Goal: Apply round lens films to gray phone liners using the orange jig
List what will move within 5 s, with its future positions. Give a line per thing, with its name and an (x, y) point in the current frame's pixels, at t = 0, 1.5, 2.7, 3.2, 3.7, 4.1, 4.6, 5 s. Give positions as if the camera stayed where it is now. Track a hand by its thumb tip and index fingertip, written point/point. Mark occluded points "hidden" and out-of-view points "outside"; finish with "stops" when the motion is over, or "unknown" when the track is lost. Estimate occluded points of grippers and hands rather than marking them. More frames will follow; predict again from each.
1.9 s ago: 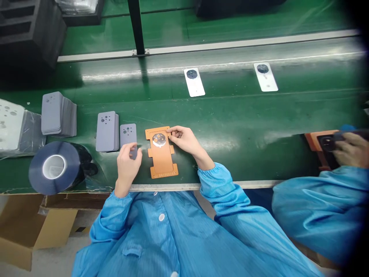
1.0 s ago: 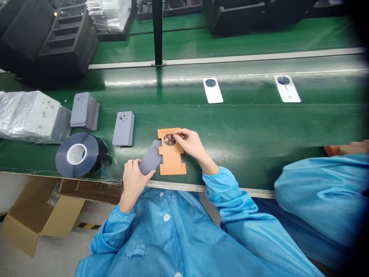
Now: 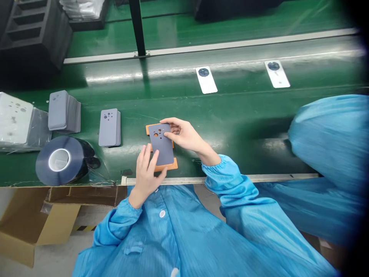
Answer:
gray and white phone back panel: (161, 144) (164, 147) (150, 132) (164, 85) (175, 86) stops
round black lens film: hidden hidden (143, 120) (161, 79) (174, 78) stops
left hand: (164, 166)/(158, 150) (161, 170)/(166, 158) (122, 158)/(115, 145) unknown
right hand: (165, 135)/(160, 124) (158, 144)/(154, 137) (148, 142)/(149, 131) (158, 98)/(159, 96) (123, 130)/(124, 128) (91, 173)/(100, 171) (104, 164)/(100, 165) (102, 163)/(101, 163)

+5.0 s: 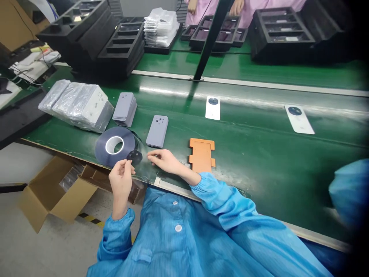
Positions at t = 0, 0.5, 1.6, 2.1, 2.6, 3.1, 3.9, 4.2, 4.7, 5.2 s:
gray and white phone back panel: (157, 130) (157, 130) (157, 130) (157, 130) (157, 130) (166, 133) (213, 160) (210, 162) (209, 160) (208, 159)
round black lens film: (134, 158) (200, 153) (204, 151) (204, 152) (204, 151) (204, 151) hidden hidden hidden hidden
left hand: (130, 161)/(131, 163) (192, 154)/(188, 155) (197, 151)/(195, 140) (197, 152)/(194, 140) (182, 140)/(183, 144) (173, 146)/(178, 146) (206, 190)/(209, 174) (202, 188)/(211, 179) stops
right hand: (149, 158)/(146, 158) (208, 150)/(203, 148) (212, 151)/(208, 147) (212, 151)/(211, 147) (216, 151)/(212, 148) (218, 147)/(214, 145) (218, 156)/(213, 141) (216, 155)/(212, 143) (208, 159)/(201, 149) (200, 159)/(197, 152)

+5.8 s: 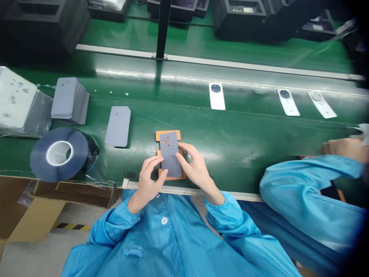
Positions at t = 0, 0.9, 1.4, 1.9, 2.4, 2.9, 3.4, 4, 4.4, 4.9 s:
gray and white phone back panel: (170, 154) (157, 109) (168, 91) (180, 91) stops
round black lens film: hidden (155, 97) (169, 84) (182, 84) stops
round black lens film: hidden hidden hidden hidden (105, 155) (122, 157) (164, 146) (168, 142) stops
left hand: (164, 169)/(164, 160) (122, 153)/(126, 150) (94, 174)/(93, 171) (122, 171)/(125, 175) (108, 162)/(111, 158) (115, 162)/(119, 160) (155, 155)/(155, 146) (161, 143)/(158, 142) stops
right hand: (177, 154)/(174, 144) (164, 118)/(165, 112) (174, 97)/(177, 95) (113, 163)/(116, 164) (121, 162)/(112, 162) (126, 149)/(124, 153) (171, 142)/(168, 141) (175, 140)/(171, 138) (175, 139)/(171, 137) (176, 139)/(176, 137)

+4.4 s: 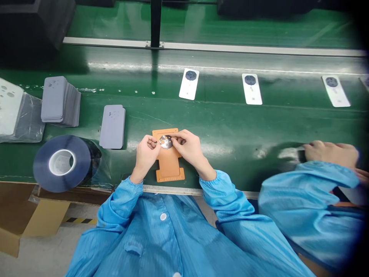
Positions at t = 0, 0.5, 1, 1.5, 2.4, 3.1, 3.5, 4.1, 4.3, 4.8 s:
gray and white phone back panel: (112, 126) (112, 126) (112, 126) (114, 129) (169, 156) (168, 154) (168, 154) (168, 156) (168, 157) (144, 156)
round black lens film: (166, 142) (166, 142) (166, 142) (166, 142) hidden hidden hidden hidden hidden (140, 143)
left hand: (159, 144)/(155, 143) (159, 144)/(155, 144) (158, 145)/(155, 143) (119, 142)/(130, 148) (173, 185)/(173, 168) (168, 180)/(172, 166) (166, 179)/(172, 165) (172, 183)/(171, 164) (164, 175)/(157, 154) (142, 159)/(137, 148)
right hand: (173, 139)/(169, 137) (174, 138)/(174, 136) (175, 140)/(173, 136) (175, 139)/(175, 136) (181, 147)/(172, 132) (174, 145)/(168, 133) (166, 152)/(160, 144) (175, 147)/(176, 148) (175, 150)/(172, 150) (156, 166)/(153, 149)

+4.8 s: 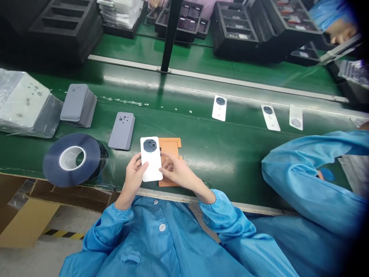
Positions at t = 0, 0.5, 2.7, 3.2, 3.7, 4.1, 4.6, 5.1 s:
gray and white phone back panel: (151, 158) (173, 102) hidden hidden (206, 103) stops
gray and white phone back panel: (121, 130) (121, 130) hidden hidden (152, 167) (155, 165) (143, 167) (122, 141)
round black lens film: (150, 145) (174, 94) hidden hidden (206, 94) stops
left hand: (149, 161)/(143, 152) (112, 156)/(115, 152) unknown
right hand: (160, 169)/(158, 154) (183, 109)/(182, 104) unknown

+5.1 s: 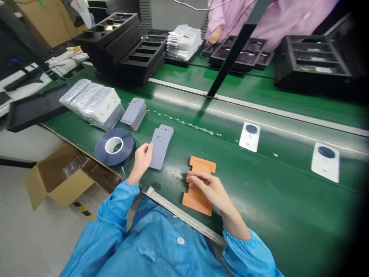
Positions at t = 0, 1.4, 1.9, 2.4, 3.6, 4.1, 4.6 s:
left hand: (152, 145)/(152, 153) (131, 168)/(130, 168) unknown
right hand: (191, 176)/(187, 174) (147, 169)/(149, 175) (151, 173)/(148, 174) (150, 170)/(148, 167) (211, 167)/(205, 165) (211, 167)/(205, 165) (211, 167)/(210, 166)

